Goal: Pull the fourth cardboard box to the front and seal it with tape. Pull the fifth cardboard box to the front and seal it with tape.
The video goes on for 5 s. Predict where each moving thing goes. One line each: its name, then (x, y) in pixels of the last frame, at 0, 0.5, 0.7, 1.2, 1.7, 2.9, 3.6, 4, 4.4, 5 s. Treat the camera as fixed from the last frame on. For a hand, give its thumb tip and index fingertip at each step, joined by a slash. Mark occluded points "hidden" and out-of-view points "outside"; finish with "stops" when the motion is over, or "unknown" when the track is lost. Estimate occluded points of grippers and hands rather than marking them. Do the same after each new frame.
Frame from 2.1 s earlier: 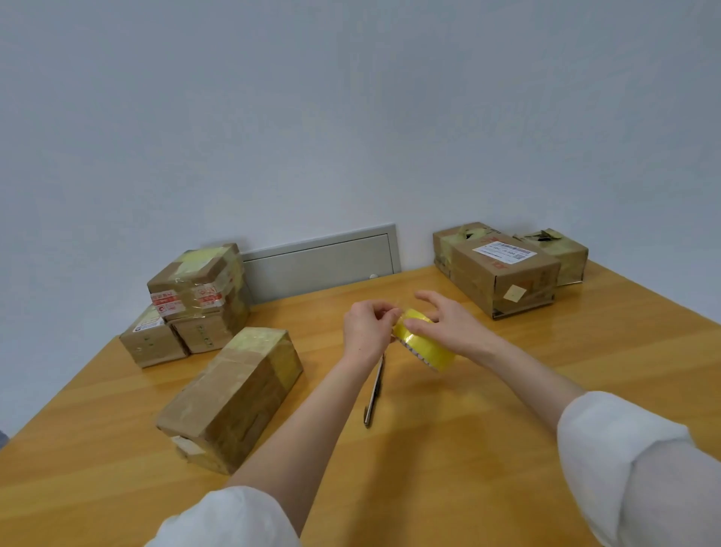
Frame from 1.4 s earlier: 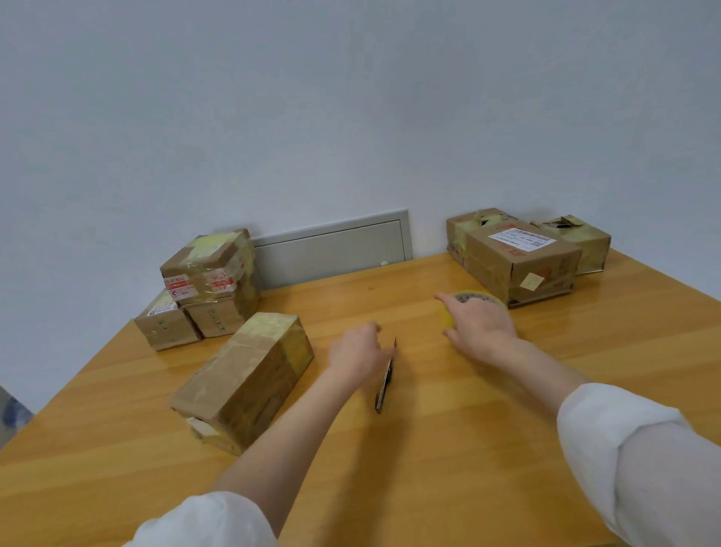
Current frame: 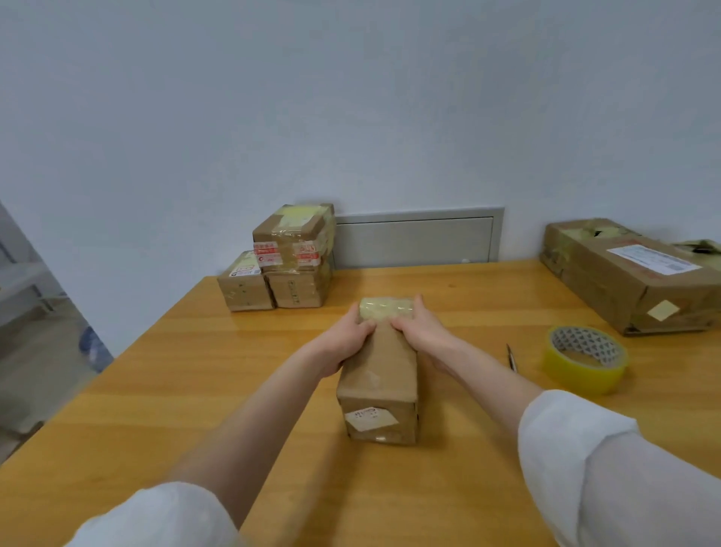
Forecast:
narrow cardboard box: (381, 370) (380, 372) (380, 375) (374, 332) (349, 283) (345, 275) stops
large cardboard box with white shipping label: (631, 276) (631, 276) (631, 276) (631, 276) (631, 276) (631, 276) (606, 272) (592, 273) (532, 242) (394, 355)
left hand: (373, 318)/(368, 305) (376, 325)/(356, 305) (373, 333)/(368, 300) (371, 344)/(374, 325) (330, 290)/(340, 287) (529, 294)/(527, 279) (653, 272)/(621, 284) (627, 257)/(603, 259) (547, 240)/(531, 235) (382, 356)/(362, 356)
right hand: (391, 319)/(419, 291) (389, 322)/(392, 328) (388, 335)/(403, 291) (370, 354)/(372, 323) (358, 291)/(346, 280) (552, 285)/(563, 256) (657, 267)/(695, 261) (644, 257)/(689, 258) (578, 243)/(605, 253) (423, 360)/(437, 331)

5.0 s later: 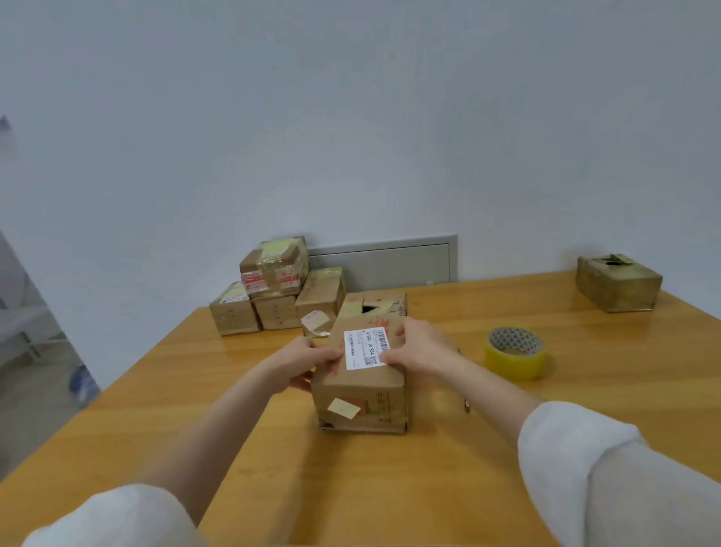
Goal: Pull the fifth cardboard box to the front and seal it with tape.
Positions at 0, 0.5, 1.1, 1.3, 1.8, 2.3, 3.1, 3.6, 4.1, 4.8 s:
large cardboard box with white shipping label: (364, 363) (402, 372) (396, 361) (397, 359) (400, 356) (399, 356) (397, 355) (396, 354) (382, 358) (405, 351)
left hand: (345, 355)/(330, 357) (336, 314)/(330, 305) (319, 340)/(315, 337) (319, 336)/(312, 319) (346, 341)/(349, 320) (355, 357)/(352, 325) (353, 372)/(351, 321) (351, 364)/(351, 314) (326, 328)/(324, 312) (394, 332)/(395, 308)
right hand: (377, 355)/(391, 333) (370, 377)/(387, 330) (390, 360)/(376, 331) (356, 355)/(375, 347) (347, 349)/(369, 334) (352, 354)/(367, 334) (355, 335)/(359, 334) (354, 334)/(354, 326) (383, 351)/(361, 347) (415, 329)/(398, 324)

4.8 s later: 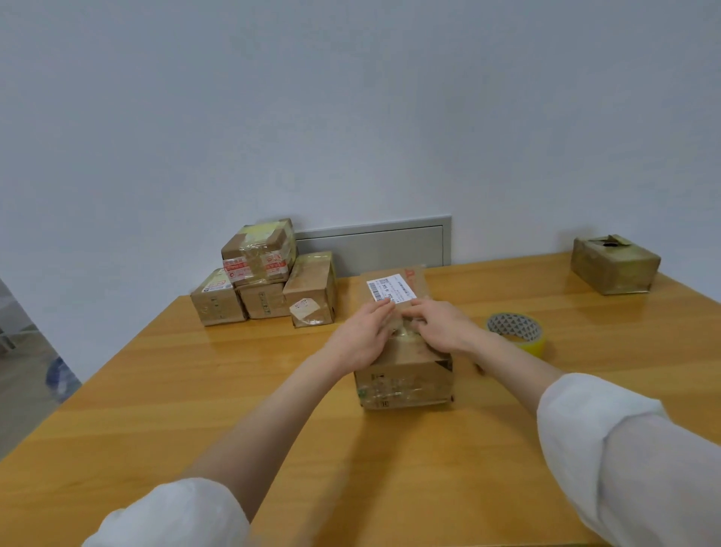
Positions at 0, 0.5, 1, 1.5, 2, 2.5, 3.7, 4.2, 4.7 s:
yellow tape roll: (515, 335) (506, 334) (445, 284) (407, 285) (405, 276) (435, 278) (495, 334) (477, 350) (428, 349)
large cardboard box with white shipping label: (401, 341) (402, 341) (401, 341) (401, 341) (401, 341) (401, 341) (401, 341) (401, 341) (359, 335)
slim utility knife: hidden (472, 346) (472, 346) (475, 345) (494, 312) stops
left hand: (390, 321)/(391, 295) (412, 321)/(398, 294) (431, 271)/(402, 242) (380, 249)/(380, 254) (373, 244)/(374, 249) (358, 247)/(360, 257) (337, 313)/(335, 319) (341, 330)/(326, 322) (340, 328)/(326, 314)
right hand: (412, 317)/(393, 312) (508, 341)/(509, 345) (447, 290)/(446, 295) (464, 331)/(468, 323) (447, 273)/(448, 279) (406, 252)/(428, 275) (447, 307)/(465, 319) (438, 325)/(454, 336) (395, 328)/(405, 325)

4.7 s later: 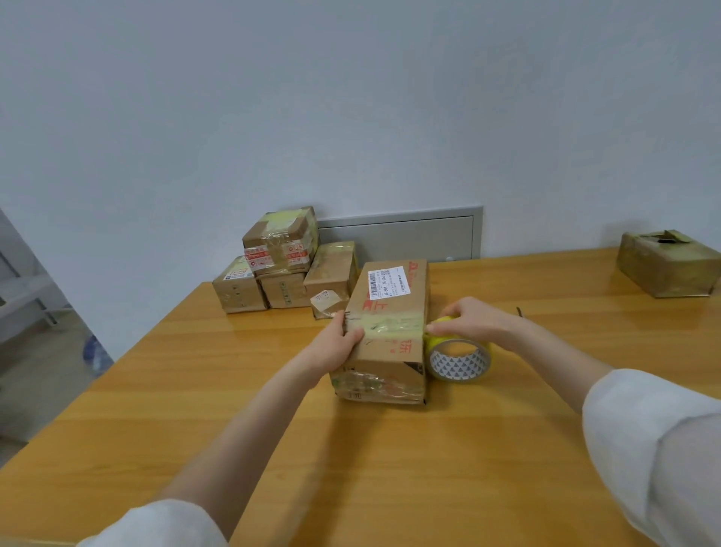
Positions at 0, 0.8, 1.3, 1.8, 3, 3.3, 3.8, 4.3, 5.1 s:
yellow tape roll: (457, 353) (457, 349) (415, 273) (379, 275) (456, 331) (454, 329) (430, 300) (448, 318) (459, 351)
large cardboard box with white shipping label: (383, 333) (388, 327) (397, 336) (397, 342) (413, 315) (410, 314) (392, 310) (387, 312) (387, 325)
left hand: (363, 325)/(348, 309) (427, 334)/(400, 297) (370, 304)/(367, 285) (407, 330)/(342, 287) (421, 328)/(394, 268) (414, 329)/(421, 283) (387, 313)/(358, 286) (360, 304)/(360, 307) (348, 322)/(346, 334)
right hand: (421, 327)/(431, 323) (457, 360)/(454, 318) (405, 262)/(408, 224) (383, 273)/(381, 236) (461, 322)/(440, 298) (449, 333)/(452, 291) (433, 312)/(441, 261) (448, 314)/(438, 278) (454, 337)/(418, 323)

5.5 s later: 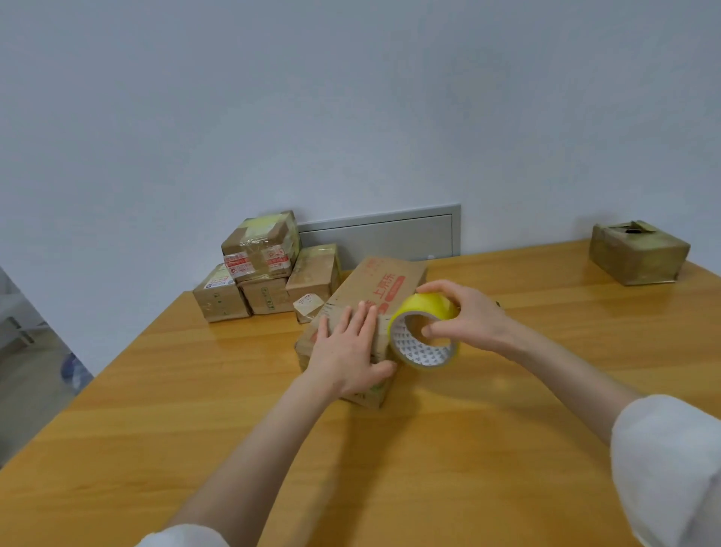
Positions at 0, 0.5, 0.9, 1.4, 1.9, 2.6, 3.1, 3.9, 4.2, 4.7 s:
yellow tape roll: (424, 332) (450, 365) (443, 370) (433, 320) (370, 275) (426, 320) (430, 344) (440, 371) (426, 370) (434, 300)
large cardboard box with white shipping label: (366, 324) (368, 328) (367, 328) (374, 312) (374, 331) (378, 315) (387, 314) (394, 316) (395, 313) (390, 319)
left hand: (395, 359)/(374, 300) (383, 356)/(384, 305) (385, 353)/(391, 311) (375, 316)/(357, 292) (382, 329)/(332, 276) (374, 331)/(338, 287) (377, 332)/(355, 289) (375, 326)/(364, 288) (380, 335)/(379, 278) (372, 301)/(364, 285)
right hand: (422, 331)/(411, 292) (445, 356)/(420, 320) (439, 363)/(421, 337) (424, 314)/(438, 278) (365, 274)/(368, 232) (411, 311)/(396, 275) (419, 337)/(411, 302) (429, 372)/(422, 327) (428, 377)/(413, 326) (431, 292)/(450, 245)

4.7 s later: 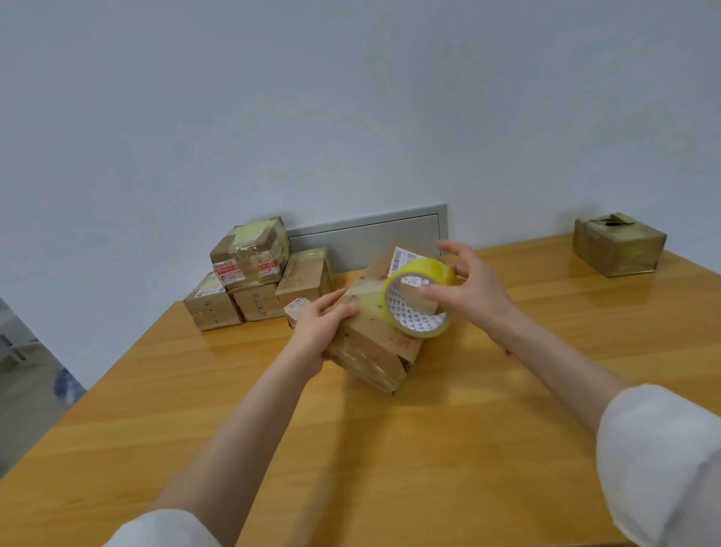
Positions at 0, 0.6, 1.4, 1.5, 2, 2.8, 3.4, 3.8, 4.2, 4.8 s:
yellow tape roll: (419, 299) (375, 299) (428, 350) (429, 350) (432, 352) (368, 271) (354, 273) (394, 284) (421, 319) (416, 336)
large cardboard box with white shipping label: (377, 319) (391, 327) (396, 312) (395, 312) (394, 316) (371, 329) (384, 316) (381, 324) (380, 313) (385, 312)
left hand: (359, 303)/(351, 287) (392, 351)/(327, 306) (393, 358)/(335, 303) (394, 357)/(339, 303) (389, 324)/(392, 297) (356, 305)/(341, 298) (381, 331)/(335, 301) (377, 331)/(337, 309) (371, 327)/(329, 309) (375, 328)/(387, 286)
right hand: (415, 291)/(432, 245) (377, 305)/(374, 252) (418, 341)/(409, 324) (420, 342)/(410, 322) (429, 340)/(413, 320) (365, 267)/(364, 231) (355, 273)/(346, 231) (378, 274)/(370, 250) (397, 308)/(394, 295) (407, 327)/(396, 305)

